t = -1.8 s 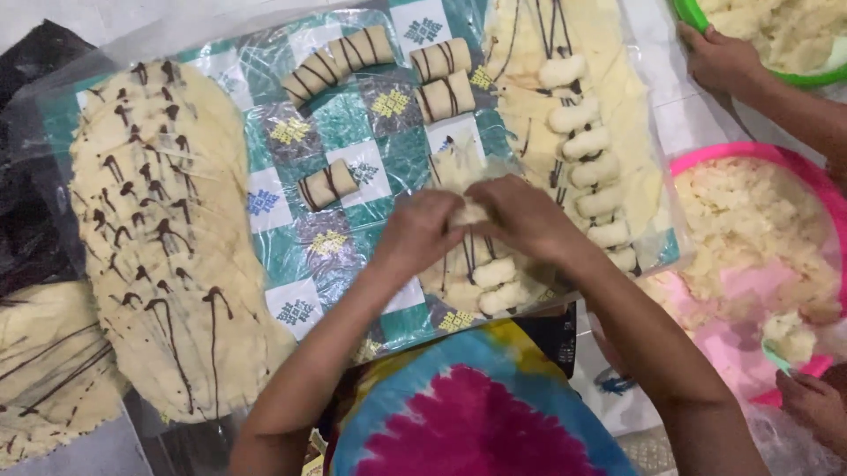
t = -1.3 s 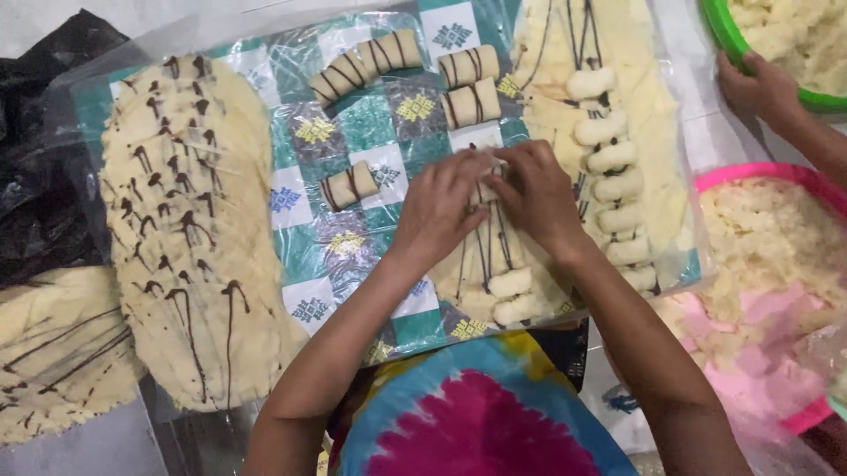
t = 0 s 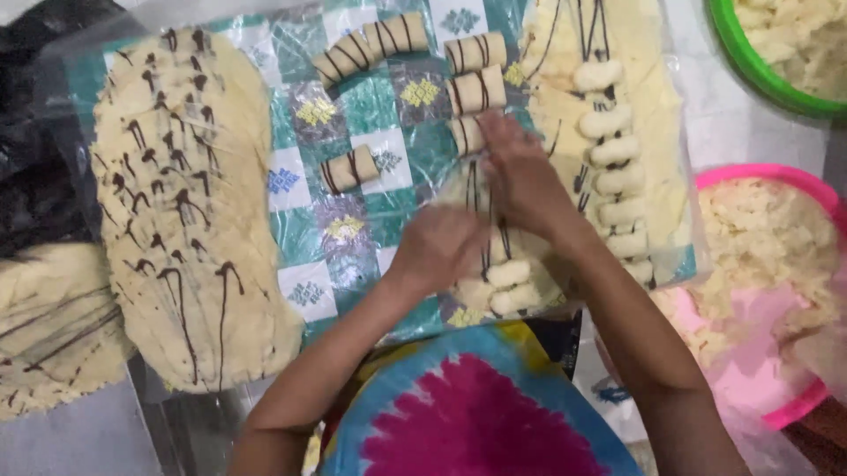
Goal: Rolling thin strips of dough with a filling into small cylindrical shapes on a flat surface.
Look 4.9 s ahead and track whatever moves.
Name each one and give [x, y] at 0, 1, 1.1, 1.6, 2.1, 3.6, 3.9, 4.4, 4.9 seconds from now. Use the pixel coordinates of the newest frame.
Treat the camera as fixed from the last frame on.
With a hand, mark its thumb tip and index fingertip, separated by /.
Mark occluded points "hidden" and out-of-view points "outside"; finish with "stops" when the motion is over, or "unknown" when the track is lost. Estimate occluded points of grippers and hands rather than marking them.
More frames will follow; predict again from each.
chocolate-striped dough roll: [508, 272] [506, 249] [498, 239] [499, 233] [499, 235] [505, 209] [506, 223] [502, 199] [505, 194]
left hand: [486, 238]/[481, 223] [491, 251]/[484, 243] [483, 233]/[476, 229] [503, 258]/[478, 208] [453, 241]/[441, 259] [503, 253]/[507, 236] [497, 242]/[489, 224] [487, 198]/[487, 193] [494, 214]/[507, 161]
right hand: [486, 162]/[482, 116] [517, 277]/[535, 243] [519, 245]/[528, 221] [528, 253]/[528, 206] [550, 225]/[569, 235] [518, 174]/[523, 159] [515, 242]/[513, 219] [506, 200]/[505, 183] [512, 192]/[508, 174]

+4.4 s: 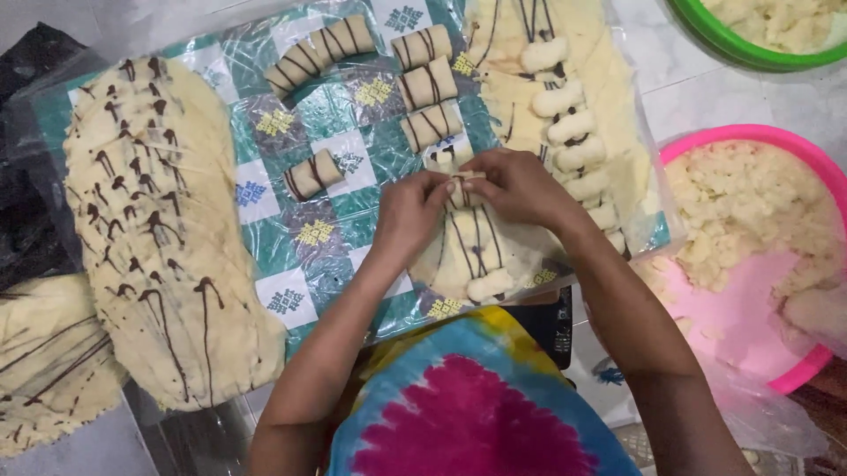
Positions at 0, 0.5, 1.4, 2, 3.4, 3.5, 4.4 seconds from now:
chocolate-striped dough roll: [462, 188] [462, 182] [445, 148] stops
chocolate-striped dough roll: [490, 284] [490, 284] [490, 284] [483, 260] [492, 231] [494, 230] [472, 220]
left hand: [448, 189]/[449, 184] [458, 204]/[459, 150] [460, 265]/[462, 266] [470, 272]/[459, 273] [502, 262]/[483, 254] [504, 271]/[487, 254] [489, 261]/[495, 251]
right hand: [466, 189]/[465, 173] [472, 180]/[466, 164] [494, 170]/[487, 128] [510, 267]/[515, 258] [517, 245]/[527, 244] [515, 244]/[519, 243] [472, 185]/[470, 175]

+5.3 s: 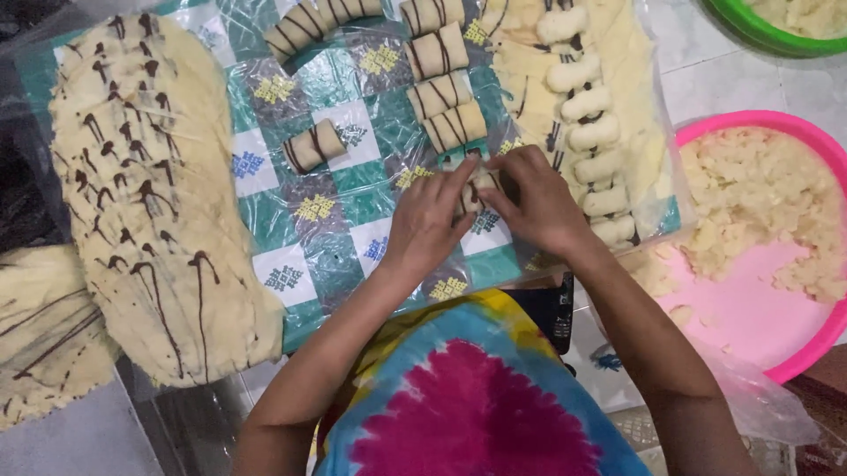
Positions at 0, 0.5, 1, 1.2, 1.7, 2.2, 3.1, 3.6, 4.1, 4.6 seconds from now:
chocolate-striped dough roll: [454, 127] [454, 127] [445, 128] [449, 128] [484, 177] [463, 156] [645, 237] outside outside outside
chocolate-striped dough roll: [476, 189] [503, 148] [359, 159] [350, 152] [328, 135] [436, 177] [609, 237] [825, 406] outside outside
chocolate-striped dough roll: [314, 145] [314, 145] [314, 145] [332, 146] [376, 146] [417, 147] [596, 213] [838, 381] outside outside
left hand: [471, 211]/[474, 154] [493, 162]/[510, 128] [329, 133]/[354, 116] [332, 126]/[344, 97] [344, 158]/[331, 87] [433, 145]/[413, 117] [618, 195]/[585, 164] outside [595, 344]/[606, 332] [587, 335]/[594, 326]
right hand: [483, 197]/[485, 164] [503, 154]/[503, 123] [459, 138]/[478, 133] [456, 142]/[482, 129] [517, 147]/[479, 155] [454, 175]/[486, 146] [563, 242]/[610, 220] [833, 425]/[829, 392] outside outside

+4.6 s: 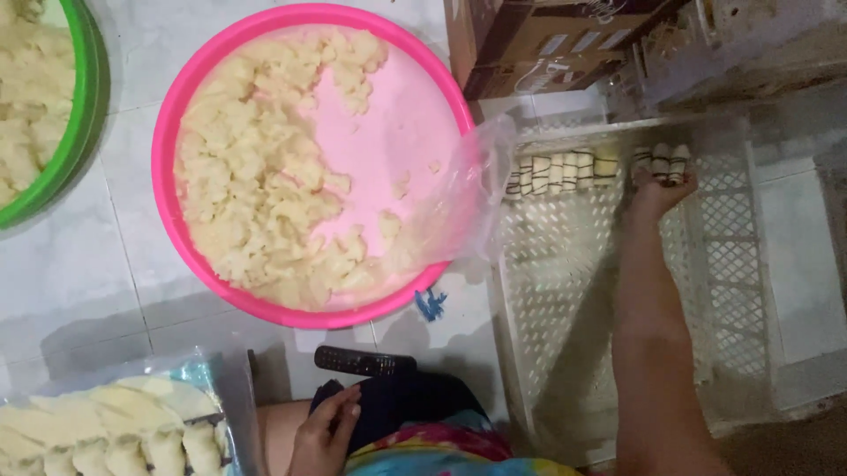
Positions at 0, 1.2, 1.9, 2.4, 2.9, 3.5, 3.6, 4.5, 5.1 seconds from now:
chocolate-striped dough roll: [670, 164] [628, 177] hidden hidden hidden hidden hidden hidden hidden
chocolate-striped dough roll: [659, 169] [619, 183] hidden hidden hidden hidden hidden hidden hidden
chocolate-striped dough roll: [644, 159] [607, 176] hidden hidden hidden hidden hidden hidden hidden
left hand: [356, 414]/[355, 391] [371, 426]/[367, 402] outside outside outside outside outside outside outside
right hand: [644, 171]/[687, 165] [602, 173]/[649, 182] [479, 154]/[474, 158] outside outside outside outside outside outside

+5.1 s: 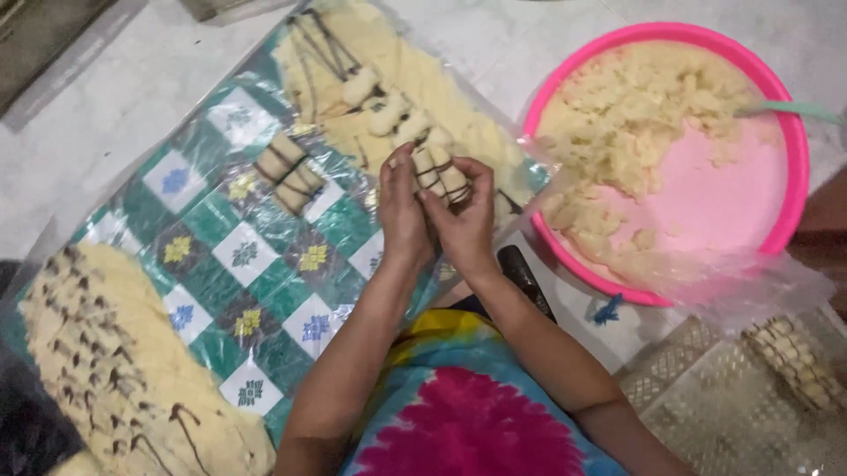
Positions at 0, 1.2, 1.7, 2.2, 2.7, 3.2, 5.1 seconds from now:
row of striped dough rolls: [430, 172] outside outside outside outside outside hidden
chocolate-striped dough roll: [451, 180] outside outside outside outside outside hidden
left hand: [396, 158]/[404, 147] [496, 280]/[499, 269] [492, 294]/[495, 288] [498, 301]/[502, 297] [500, 309]/[502, 305] [508, 309]/[509, 305] [482, 309]/[488, 289]
right hand: [418, 194]/[457, 163] outside outside outside outside outside unknown

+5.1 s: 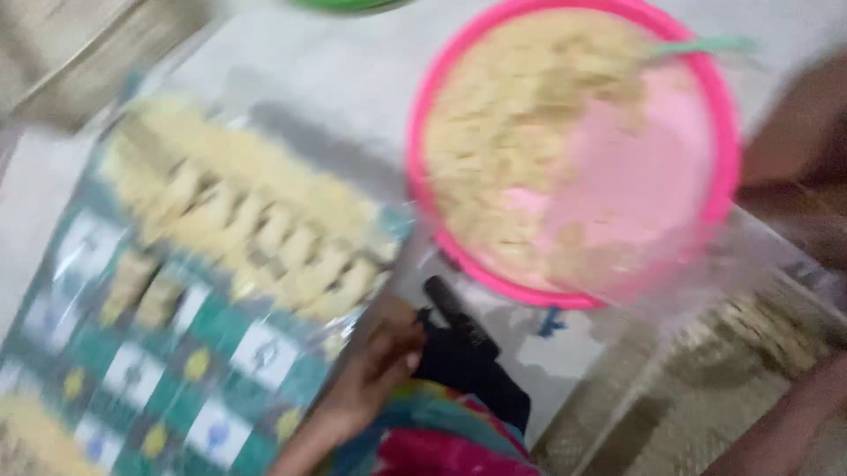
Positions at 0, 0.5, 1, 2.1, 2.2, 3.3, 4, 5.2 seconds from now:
chocolate-striped dough roll: [159, 300] [130, 341] [107, 374] [225, 316] [240, 310] hidden hidden hidden
chocolate-striped dough roll: [127, 284] [127, 284] [109, 305] [237, 326] [252, 321] hidden hidden hidden
left hand: [406, 356]/[414, 328] [181, 308]/[157, 301] [106, 376]/[91, 365] [187, 340]/[205, 292] [200, 338]/[217, 291] [348, 343]/[370, 327] [352, 356]/[374, 344] [378, 380]/[391, 356]

